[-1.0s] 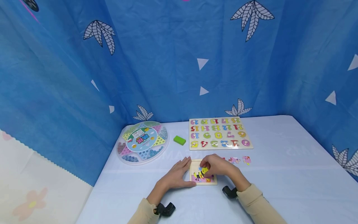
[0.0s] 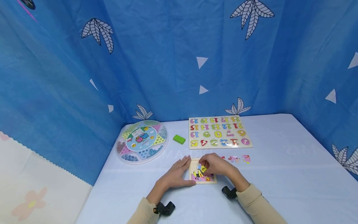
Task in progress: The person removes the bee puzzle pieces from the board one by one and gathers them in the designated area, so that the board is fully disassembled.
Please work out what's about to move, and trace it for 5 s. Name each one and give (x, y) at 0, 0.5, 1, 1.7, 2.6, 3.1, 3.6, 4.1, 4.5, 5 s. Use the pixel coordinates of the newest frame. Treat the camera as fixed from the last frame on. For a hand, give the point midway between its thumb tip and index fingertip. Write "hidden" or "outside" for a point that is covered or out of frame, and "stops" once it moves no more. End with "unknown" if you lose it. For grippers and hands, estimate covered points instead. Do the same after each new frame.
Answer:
bee wing and striped body puzzle piece: (201, 169) (201, 169) (201, 169) (205, 169) (220, 168) (229, 169) (235, 168) (238, 170) stops
right hand: (201, 171) (201, 172) (201, 171) (206, 170) (221, 169) (230, 170) (235, 171) (238, 172) stops

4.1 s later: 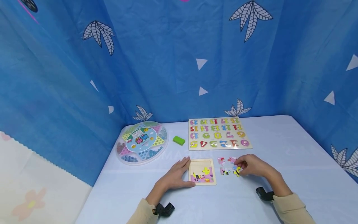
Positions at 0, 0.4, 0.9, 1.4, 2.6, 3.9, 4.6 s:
right hand: (238, 173) (238, 173) (237, 173) (238, 173) (219, 173) (207, 175) (207, 176)

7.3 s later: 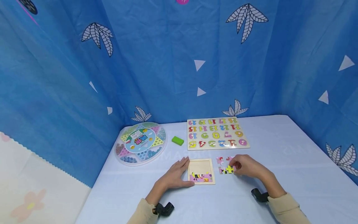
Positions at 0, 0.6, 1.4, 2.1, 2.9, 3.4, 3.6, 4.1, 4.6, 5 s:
yellow bee face puzzle piece: (230, 169) (239, 169) (247, 169) stops
right hand: (232, 173) (241, 173) (249, 173) (249, 172) (229, 174) (209, 176) (203, 176) (195, 179) stops

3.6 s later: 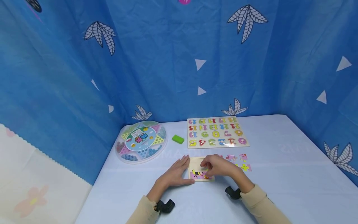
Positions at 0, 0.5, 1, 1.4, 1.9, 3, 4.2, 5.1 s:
pink corner puzzle piece with bee tail: (194, 175) (195, 175) (194, 175) (194, 175) (194, 174) (195, 174) (204, 174) (221, 176)
right hand: (203, 174) (195, 176) (194, 177) (194, 177) (193, 177) (195, 178) (206, 177) (222, 179)

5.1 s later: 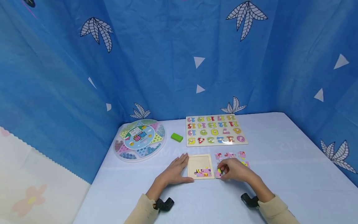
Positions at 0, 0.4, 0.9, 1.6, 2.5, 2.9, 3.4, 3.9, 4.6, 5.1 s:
right hand: (220, 177) (225, 179) (225, 180) (223, 179) (202, 176) stops

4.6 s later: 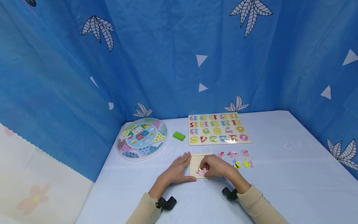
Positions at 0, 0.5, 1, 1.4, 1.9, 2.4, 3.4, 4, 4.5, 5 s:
pink edge puzzle piece with bee legs: (202, 172) (202, 172) (202, 172) (204, 172) (210, 171) (216, 172) (232, 173) (239, 174) stops
right hand: (202, 175) (202, 175) (202, 175) (203, 175) (211, 174) (217, 174) (233, 176) (240, 178) stops

